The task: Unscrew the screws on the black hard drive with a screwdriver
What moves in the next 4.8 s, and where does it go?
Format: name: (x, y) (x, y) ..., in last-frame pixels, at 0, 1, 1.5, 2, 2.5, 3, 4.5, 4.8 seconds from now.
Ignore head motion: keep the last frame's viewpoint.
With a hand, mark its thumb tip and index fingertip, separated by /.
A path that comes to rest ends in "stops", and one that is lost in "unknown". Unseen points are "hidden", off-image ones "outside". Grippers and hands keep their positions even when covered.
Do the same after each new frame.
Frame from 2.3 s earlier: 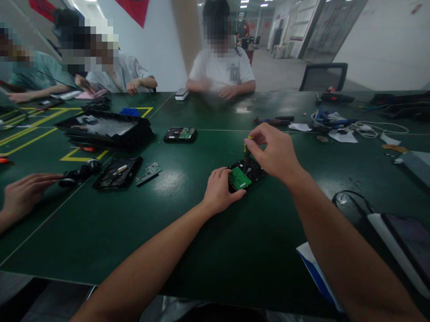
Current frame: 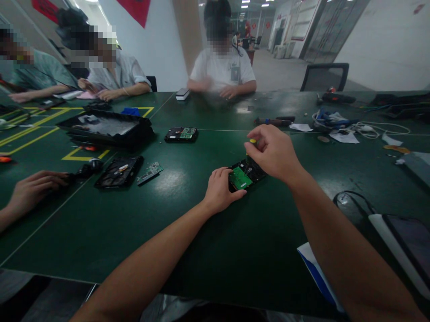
right hand: (247, 144)/(249, 139) (242, 143)/(246, 150) (243, 140)/(239, 147) (242, 139)/(239, 146) (246, 138)/(247, 148) (246, 141)/(252, 147) (243, 137)/(243, 144) (242, 138)/(247, 145)

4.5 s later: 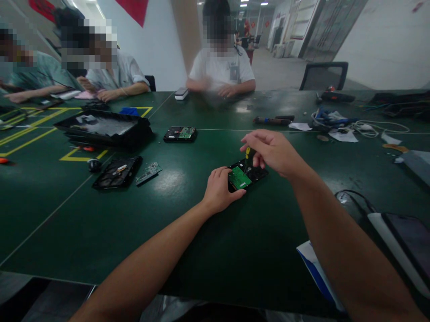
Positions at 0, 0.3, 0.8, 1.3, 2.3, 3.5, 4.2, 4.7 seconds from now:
right hand: (242, 136)/(243, 143) (242, 137)/(247, 145) (244, 134)/(245, 144) (245, 132)/(242, 142) (247, 142)/(250, 137) (248, 141)/(250, 137) (247, 143)/(249, 137) (248, 145)/(246, 137)

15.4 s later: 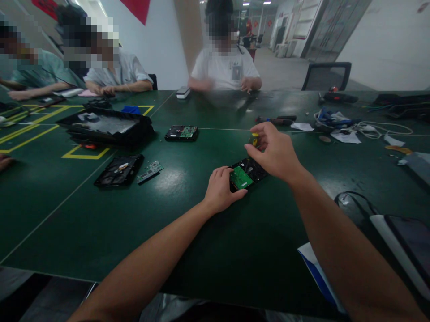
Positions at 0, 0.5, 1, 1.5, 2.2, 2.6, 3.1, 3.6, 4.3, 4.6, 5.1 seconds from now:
yellow and dark green screwdriver: (253, 149) (281, 134) (319, 99) (304, 143) (300, 192) (299, 194) (299, 194) (298, 194) (286, 195) stops
left hand: (245, 189)/(235, 170) (245, 189)/(235, 170) (246, 189)/(236, 169) (245, 189)/(235, 169) (244, 189)/(234, 169) (243, 188)/(232, 170) (246, 191)/(234, 170) (232, 173)/(230, 175) (235, 172)/(223, 185) (232, 172)/(232, 172) (230, 175)/(233, 171)
right hand: (246, 147)/(250, 132) (280, 117)/(286, 106) (347, 57)/(357, 34) (298, 117)/(296, 115) (286, 169)/(284, 168) (285, 170)/(283, 170) (285, 170)/(286, 173) (288, 167)/(287, 169) (268, 172)/(268, 173) stops

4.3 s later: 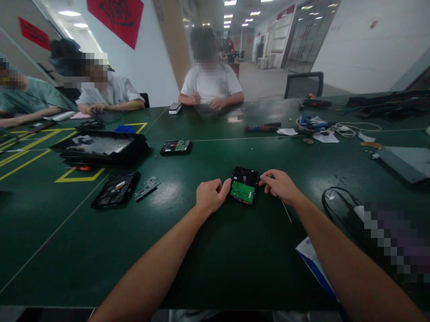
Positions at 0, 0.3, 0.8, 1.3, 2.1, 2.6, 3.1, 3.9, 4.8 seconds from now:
left hand: (230, 179)/(220, 193) (228, 180)/(227, 179) (226, 183)/(228, 179) (226, 181)/(229, 181) (218, 183)/(225, 186) (210, 183)/(216, 176) (216, 181)/(220, 180) (241, 203)/(233, 174) (246, 200)/(241, 176)

